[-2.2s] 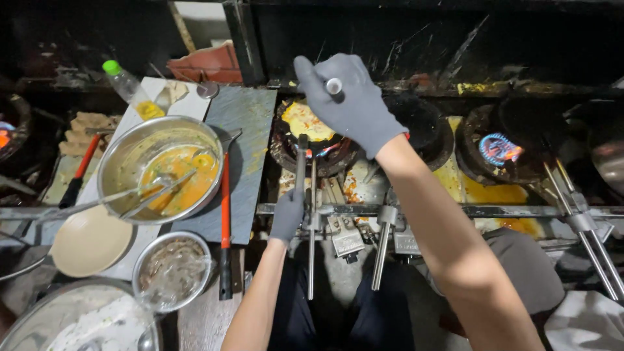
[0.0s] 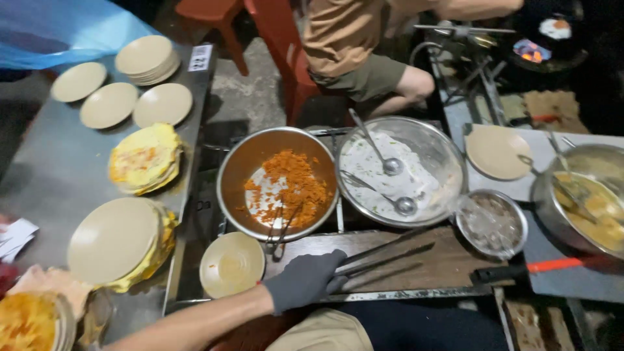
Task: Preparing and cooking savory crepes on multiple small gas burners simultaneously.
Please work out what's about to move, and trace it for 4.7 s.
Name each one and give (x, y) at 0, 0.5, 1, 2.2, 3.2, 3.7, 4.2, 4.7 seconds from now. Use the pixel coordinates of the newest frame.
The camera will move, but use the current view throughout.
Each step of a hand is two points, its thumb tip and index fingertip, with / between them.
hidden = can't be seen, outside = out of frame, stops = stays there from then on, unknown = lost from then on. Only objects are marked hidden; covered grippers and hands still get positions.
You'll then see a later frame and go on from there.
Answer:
steel batter ladle: (388, 197) (386, 201) (410, 186) (344, 201) (379, 202) outside outside outside
left hand: (342, 273)/(339, 255) (352, 171)/(359, 166) (397, 181)/(400, 176) (330, 176)/(338, 185) (357, 175)/(367, 186) outside outside outside

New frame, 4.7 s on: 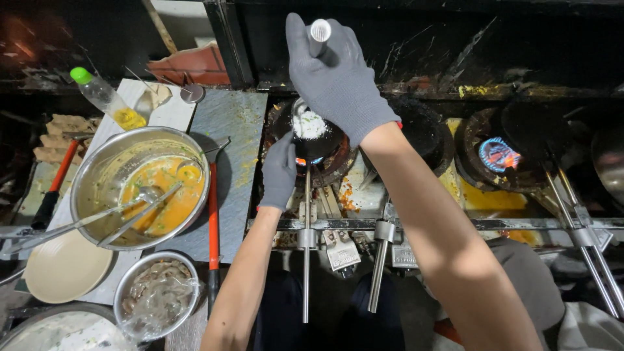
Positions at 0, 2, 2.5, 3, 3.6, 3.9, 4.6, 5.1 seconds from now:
black hinged crepe iron with steel handles: (308, 135) hidden hidden (274, 166) (301, 155) (311, 135) (304, 148) (285, 158)
steel batter ladle: (297, 115) outside stops
steel serving tongs: hidden outside outside outside (274, 193) (305, 141) (285, 149) hidden
clump of orange topping: hidden hidden outside outside (287, 158) (309, 120) (301, 130) hidden
left hand: (295, 147)/(292, 133) outside outside outside (279, 189)/(276, 182) (300, 154)/(291, 154) (285, 164)/(277, 164) unknown

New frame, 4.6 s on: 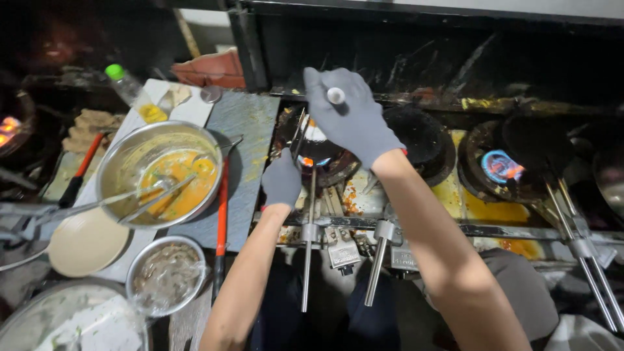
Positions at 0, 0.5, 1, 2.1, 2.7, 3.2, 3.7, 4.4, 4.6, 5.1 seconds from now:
black hinged crepe iron with steel handles: (314, 138) (296, 152) (306, 139) (317, 133) (315, 129) (318, 129) (314, 131) stops
orange-handled scraper: (222, 214) (222, 214) (222, 214) (222, 214) (222, 214) (222, 214) (222, 214) (242, 199) (234, 220) (264, 256)
right hand: (309, 79)/(321, 104) (298, 259)/(294, 255) (280, 259)/(281, 251) (307, 235)/(316, 236) (295, 230)/(304, 246) (306, 228)/(300, 232) (304, 238)/(311, 244) (301, 246)/(305, 244) (302, 238)/(304, 249) (302, 238)/(302, 251)

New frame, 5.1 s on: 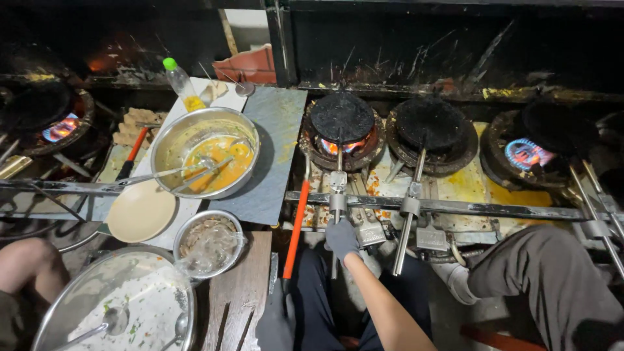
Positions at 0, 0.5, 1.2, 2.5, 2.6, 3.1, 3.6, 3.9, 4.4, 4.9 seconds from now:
orange-handled scraper: (295, 234) (268, 189) stops
left hand: (289, 295)/(277, 279) (265, 234)/(271, 233) (343, 248)/(339, 240) stops

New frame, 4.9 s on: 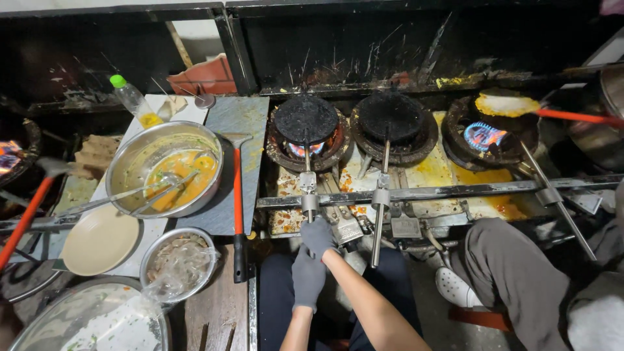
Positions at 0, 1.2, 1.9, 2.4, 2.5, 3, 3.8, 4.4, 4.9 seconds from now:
right hand: (305, 221)/(311, 225) (305, 221)/(312, 225) (304, 220)/(311, 225) (304, 220)/(310, 224) (304, 220)/(309, 224) (305, 219)/(313, 222) (306, 220)/(313, 224) (303, 215)/(320, 217) (298, 193)/(308, 208)

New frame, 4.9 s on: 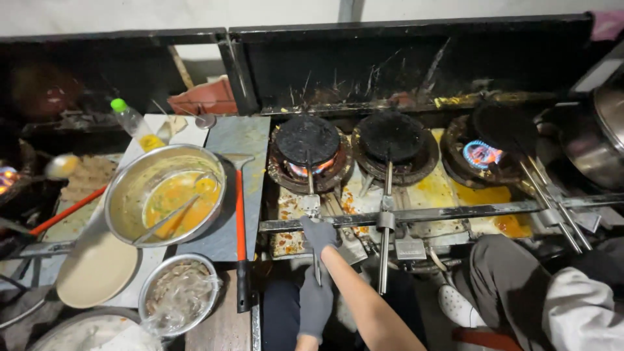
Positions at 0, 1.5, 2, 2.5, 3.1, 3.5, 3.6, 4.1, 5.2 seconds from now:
black hinged crepe iron with steel handles: (307, 140) (308, 141) (304, 142) (308, 140) (304, 141) (301, 142) (300, 147) (310, 134) (311, 128)
orange-handled scraper: (241, 227) (241, 227) (241, 227) (241, 227) (249, 222) (290, 226) (293, 223) (283, 182) (306, 180)
white crepe with yellow edges: hidden hidden hidden hidden hidden (286, 148) (286, 148) (309, 124) (310, 118)
left hand: (323, 271)/(318, 267) (325, 272)/(321, 280) (321, 267)/(300, 256) (318, 317)/(308, 295) (255, 277)/(248, 268) (284, 287)/(278, 269) (289, 279)/(284, 263) (276, 226)/(277, 211) (298, 206)/(297, 201)
right hand: (301, 216)/(311, 230) (303, 218)/(306, 234) (306, 231)/(312, 239) (310, 239)/(313, 242) (306, 277)/(305, 271) (297, 176)/(303, 192) (291, 130)/(302, 153) (283, 53)/(303, 80) (290, 33)/(300, 31)

